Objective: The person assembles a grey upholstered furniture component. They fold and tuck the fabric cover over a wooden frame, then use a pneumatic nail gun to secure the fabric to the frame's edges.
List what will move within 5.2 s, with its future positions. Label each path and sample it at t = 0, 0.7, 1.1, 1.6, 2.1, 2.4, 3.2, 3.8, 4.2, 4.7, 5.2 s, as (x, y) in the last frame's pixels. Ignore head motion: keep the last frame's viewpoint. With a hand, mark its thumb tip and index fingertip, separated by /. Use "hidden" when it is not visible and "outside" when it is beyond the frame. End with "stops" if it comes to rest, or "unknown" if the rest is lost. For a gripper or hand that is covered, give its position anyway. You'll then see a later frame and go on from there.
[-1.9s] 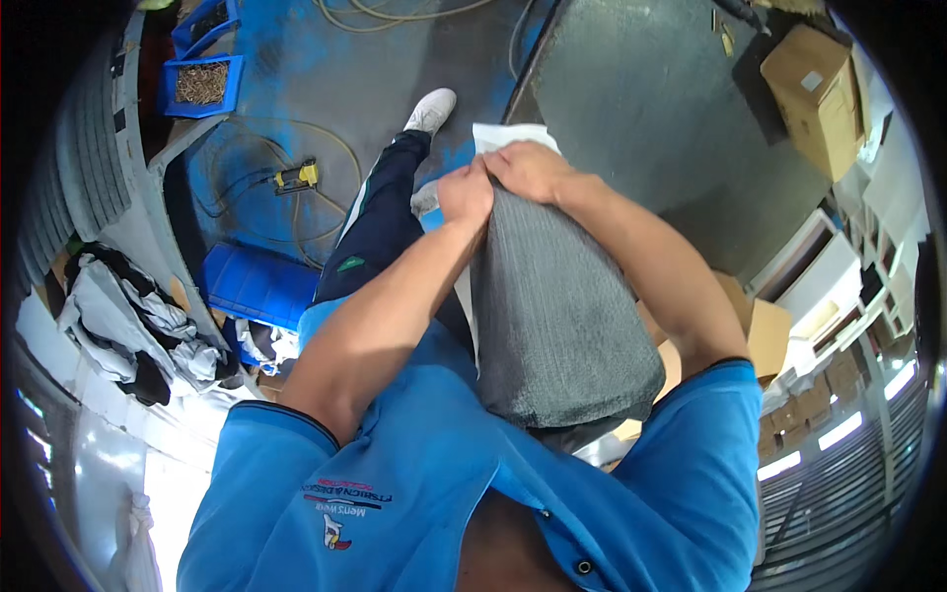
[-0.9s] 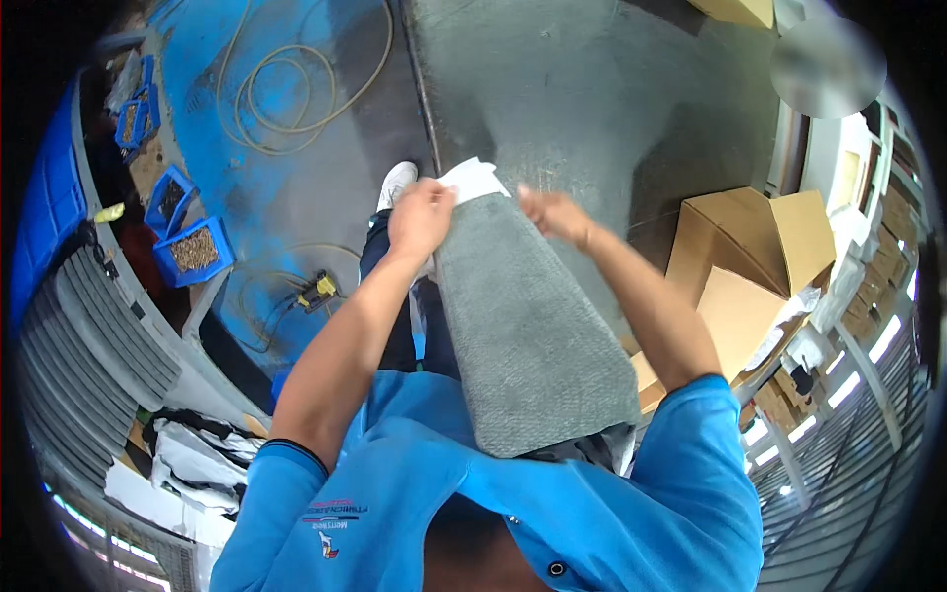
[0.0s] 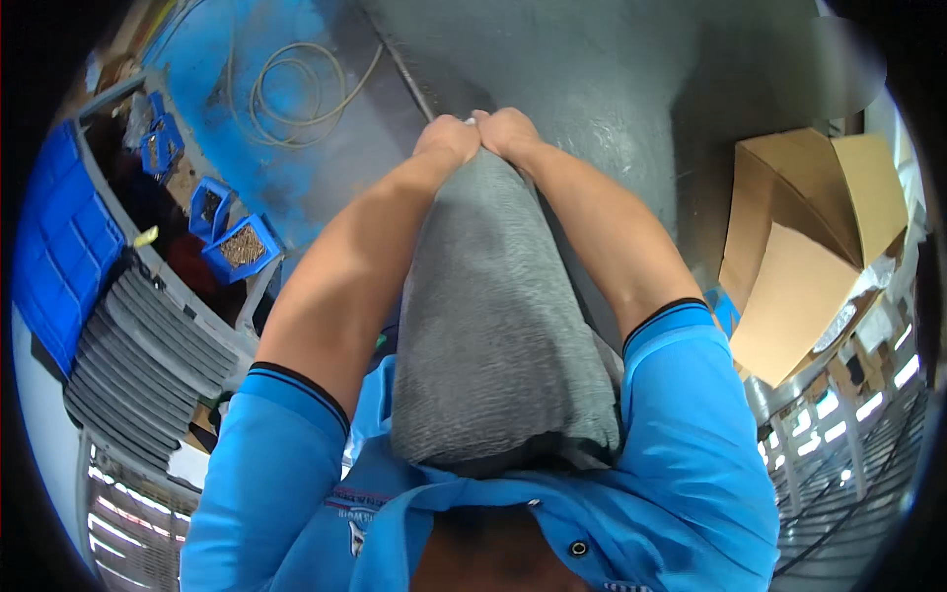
grey upholstered furniture panel: (496, 318) (524, 310) (501, 328) (515, 326) (507, 313) (525, 369) (535, 305) (575, 311) (565, 324) (552, 313) (558, 333)
left hand: (476, 120)/(452, 135) (433, 179)/(432, 180) (425, 160)/(422, 172) (433, 163)/(428, 180) (428, 160)/(423, 169) (444, 310)/(471, 253) (667, 386)/(668, 361) (610, 291)/(601, 278) (609, 321)/(601, 303) (597, 301)/(592, 279) (604, 305)/(603, 288)
right hand: (475, 114)/(491, 133) (478, 124)/(498, 139) (479, 115)/(487, 121) (479, 115)/(486, 138) (480, 118)/(498, 130) (607, 221)/(584, 233) (588, 373)/(579, 344) (570, 332)/(568, 313) (569, 326)/(556, 312) (566, 308)/(547, 291) (595, 309)/(574, 296)

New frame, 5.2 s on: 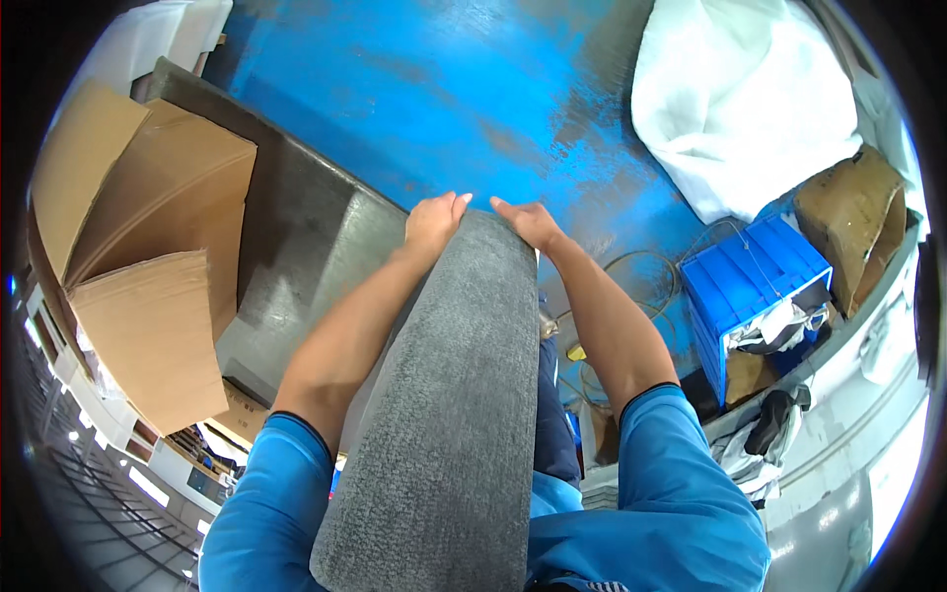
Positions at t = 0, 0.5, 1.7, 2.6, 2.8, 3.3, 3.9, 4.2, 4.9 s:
grey upholstered furniture panel: (451, 400) (457, 403) (479, 405) (423, 560) (425, 581) (408, 550) (422, 450) (438, 442) (416, 490)
left hand: (470, 195)/(451, 209) (460, 204)/(451, 210) (447, 248)/(464, 255) (412, 555)/(404, 479) (413, 553)/(407, 486) (479, 562)/(467, 567) (494, 410)/(497, 379) (498, 383)/(494, 344) (433, 483)/(431, 459)
right hand: (490, 201)/(501, 219) (478, 185)/(496, 195) (484, 218)/(479, 215) (514, 569)/(492, 475) (452, 567)/(437, 507) (547, 583)/(523, 479) (536, 559)/(528, 456) (555, 545)/(555, 434) (449, 577)/(414, 591)

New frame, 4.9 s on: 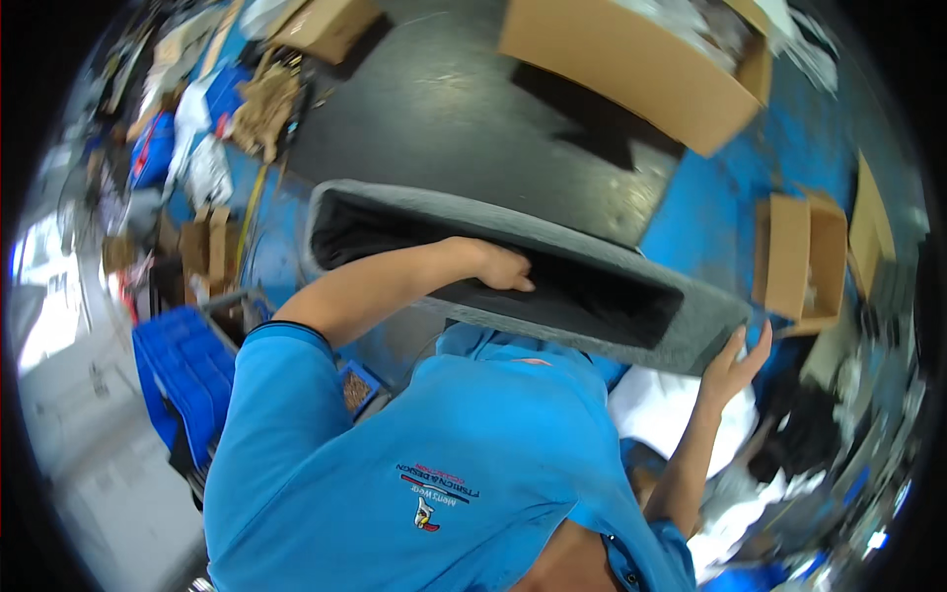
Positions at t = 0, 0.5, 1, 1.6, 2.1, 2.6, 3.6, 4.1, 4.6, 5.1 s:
grey upholstered furniture panel: (525, 278) (441, 262) (388, 247) (473, 285) (504, 291) (520, 267) (526, 287) (492, 279) (375, 324) (385, 312)
left hand: (529, 292)/(519, 280) (348, 226)/(318, 208) (336, 224)/(343, 204) (380, 317)/(395, 304) (424, 282)/(440, 290) (434, 293)/(461, 285) (436, 283)/(446, 283) (425, 275)/(435, 281) (343, 313)/(331, 282) (329, 323)/(332, 298)
right hand: (743, 330)/(764, 321) (378, 206)/(372, 185) (356, 173)/(360, 165) (435, 238)/(455, 234) (418, 253)/(441, 246) (428, 254)/(440, 238) (433, 259)/(444, 249) (399, 266)/(411, 254) (344, 296)/(341, 279) (369, 337)/(370, 322)

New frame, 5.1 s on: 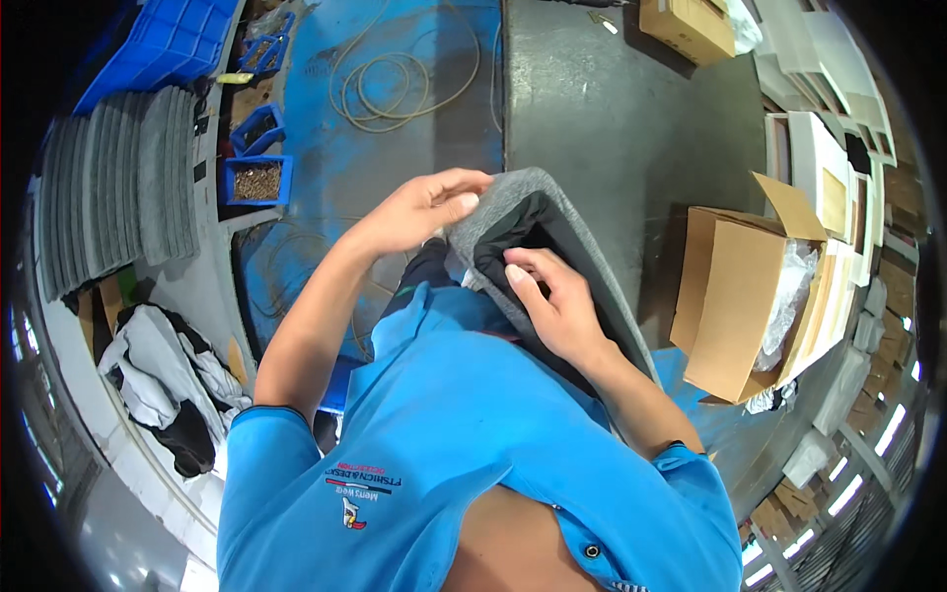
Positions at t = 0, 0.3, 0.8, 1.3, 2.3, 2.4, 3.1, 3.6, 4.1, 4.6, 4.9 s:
grey upholstered furniture panel: (550, 281) (554, 301) (544, 291) (559, 293) (548, 281) (547, 282) (543, 283) (572, 274) (587, 286) (574, 295) (584, 281)
left hand: (479, 206)/(487, 177) (486, 268)/(509, 226) (479, 205)/(490, 169) (489, 230)/(494, 177) (467, 242)/(476, 194) (466, 239)/(474, 193) (464, 229)/(490, 202) (498, 245)/(500, 241) (485, 226)/(500, 232) (481, 221)/(496, 234) (499, 211)/(500, 228)
right hand: (510, 277)/(506, 253) (509, 249)/(511, 252) (523, 277)/(523, 271) (504, 231)/(499, 228) (481, 234)/(473, 230) (479, 232)/(476, 227) (518, 207)/(519, 185) (517, 191)/(529, 196) (485, 220)/(499, 221) (479, 216)/(495, 212) (531, 190)/(539, 209)

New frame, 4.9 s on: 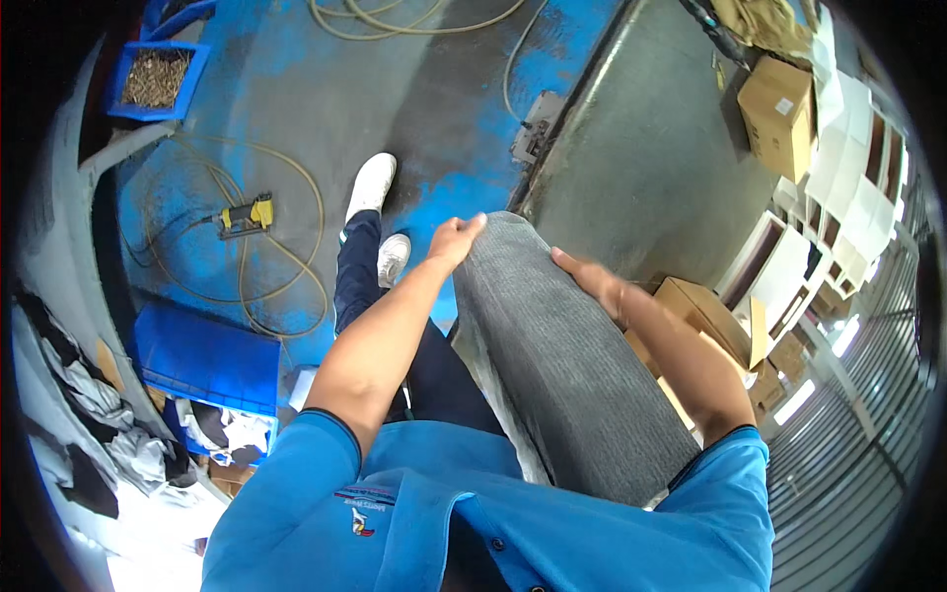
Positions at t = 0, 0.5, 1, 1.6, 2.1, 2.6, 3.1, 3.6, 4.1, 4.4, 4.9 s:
grey upholstered furniture panel: (562, 363) (489, 390) (487, 400) (568, 493) (546, 475) (525, 448) (498, 415) (541, 458) (558, 487) (556, 479) (568, 482)
left hand: (475, 219)/(463, 231) (460, 211)/(452, 223) (488, 254)/(477, 241) (581, 470)/(632, 452) (574, 455)/(608, 430) (509, 453)/(522, 431) (460, 361)/(458, 339) (524, 436)/(513, 411) (577, 494)/(587, 482) (574, 497)/(595, 491) (539, 503)/(557, 507)
right hand: (551, 240)/(543, 258) (483, 249)/(475, 241) (506, 269)/(490, 269) (558, 486)/(547, 445) (539, 442)/(527, 430) (508, 454)/(504, 438) (519, 418)/(515, 398) (541, 492)/(530, 485) (568, 502)/(573, 499) (580, 486)/(569, 466) (553, 499)/(558, 486)

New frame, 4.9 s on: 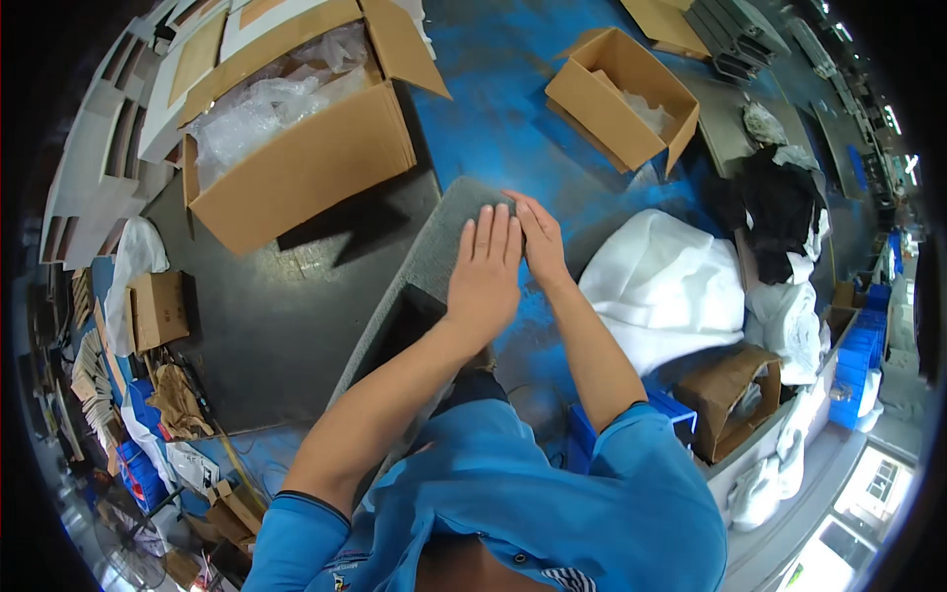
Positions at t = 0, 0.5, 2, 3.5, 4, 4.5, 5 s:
grey upholstered furniture panel: (429, 289) (393, 358) (352, 385) (372, 379) (368, 371) (329, 367) (333, 343)
left hand: (508, 273)/(510, 222) (442, 302)/(429, 269) (273, 399)/(255, 391) (380, 309)/(371, 290) (332, 472)/(336, 450) (270, 447)/(271, 430) (268, 446)/(256, 434)
right hand: (521, 204)/(503, 197) (544, 174)/(511, 186) (465, 352)/(498, 338) (443, 464)/(441, 470) (441, 440)/(433, 443) (356, 455)/(363, 450) (466, 466)/(481, 459)

